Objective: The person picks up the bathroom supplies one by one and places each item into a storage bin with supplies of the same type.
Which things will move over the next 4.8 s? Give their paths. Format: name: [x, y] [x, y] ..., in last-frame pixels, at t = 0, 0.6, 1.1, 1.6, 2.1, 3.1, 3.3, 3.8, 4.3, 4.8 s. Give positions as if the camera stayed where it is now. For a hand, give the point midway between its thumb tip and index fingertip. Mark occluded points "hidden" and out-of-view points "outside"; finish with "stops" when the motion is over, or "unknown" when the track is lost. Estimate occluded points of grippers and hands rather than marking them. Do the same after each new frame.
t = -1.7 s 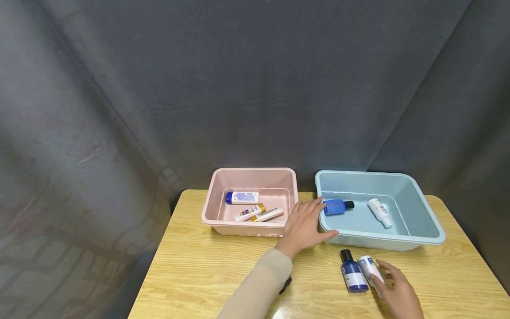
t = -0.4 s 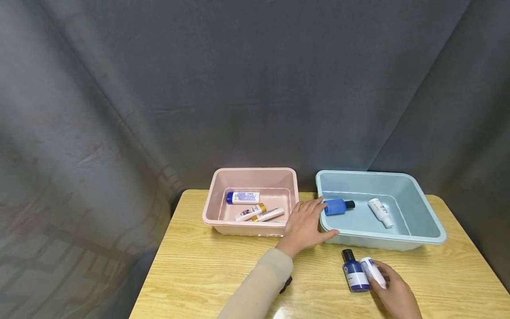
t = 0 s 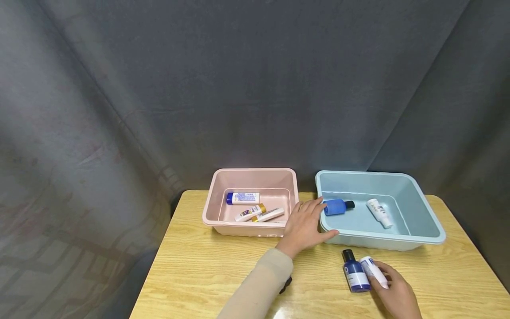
white bottle with blue logo: [374, 272] [380, 271] [379, 270] [382, 269] [383, 265] [394, 243] [395, 240] [391, 230] [390, 224] [386, 219]
right hand: [380, 273] [385, 272] [385, 272] [387, 270] [389, 266] [401, 245] [400, 241] [398, 232] [395, 225] [393, 220]

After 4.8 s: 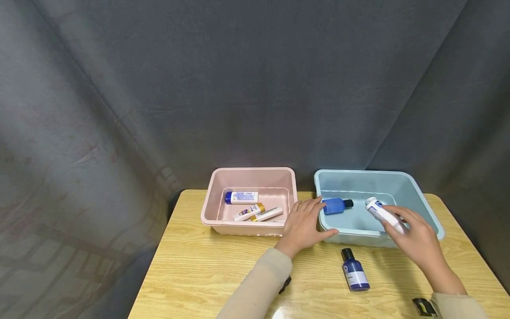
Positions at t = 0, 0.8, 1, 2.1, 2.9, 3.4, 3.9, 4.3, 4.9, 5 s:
white bottle with blue logo: [386, 217] [381, 213] [380, 213] [377, 218] [376, 220] [376, 226] [365, 221] stops
right hand: [392, 219] [385, 215] [384, 215] [381, 220] [380, 221] [380, 221] [385, 217] [388, 216] [385, 219] [385, 221]

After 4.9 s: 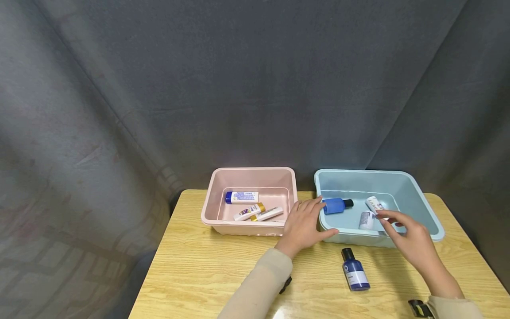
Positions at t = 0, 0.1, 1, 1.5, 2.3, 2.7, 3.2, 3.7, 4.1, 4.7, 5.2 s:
right hand: [385, 219] [386, 221] [378, 239] [370, 248] [368, 260] [365, 263] [362, 264] [362, 266] [361, 267] [358, 265] [357, 266]

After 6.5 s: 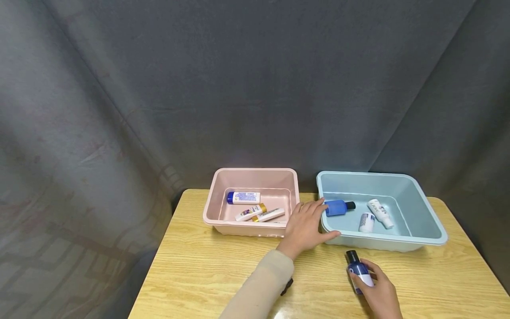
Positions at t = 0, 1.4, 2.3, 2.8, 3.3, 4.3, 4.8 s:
dark blue bottle with white label and black cap: [359, 273] [366, 271] [369, 270] [372, 267] [373, 262] [372, 247] [371, 233]
right hand: [361, 269] [368, 271] [373, 269] [375, 265] [377, 261] [375, 245] [373, 232]

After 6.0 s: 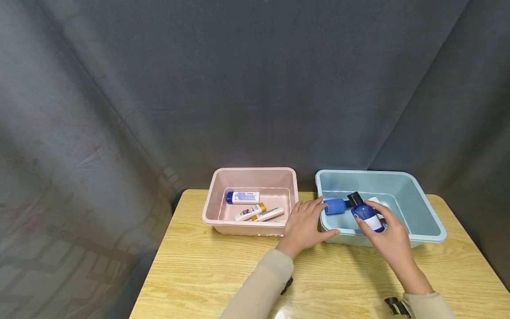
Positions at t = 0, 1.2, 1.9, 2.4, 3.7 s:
dark blue bottle with white label and black cap: [367, 214] [362, 208] [356, 208] [353, 210] [335, 221]
right hand: [369, 213] [364, 209] [357, 211] [352, 212] [357, 205]

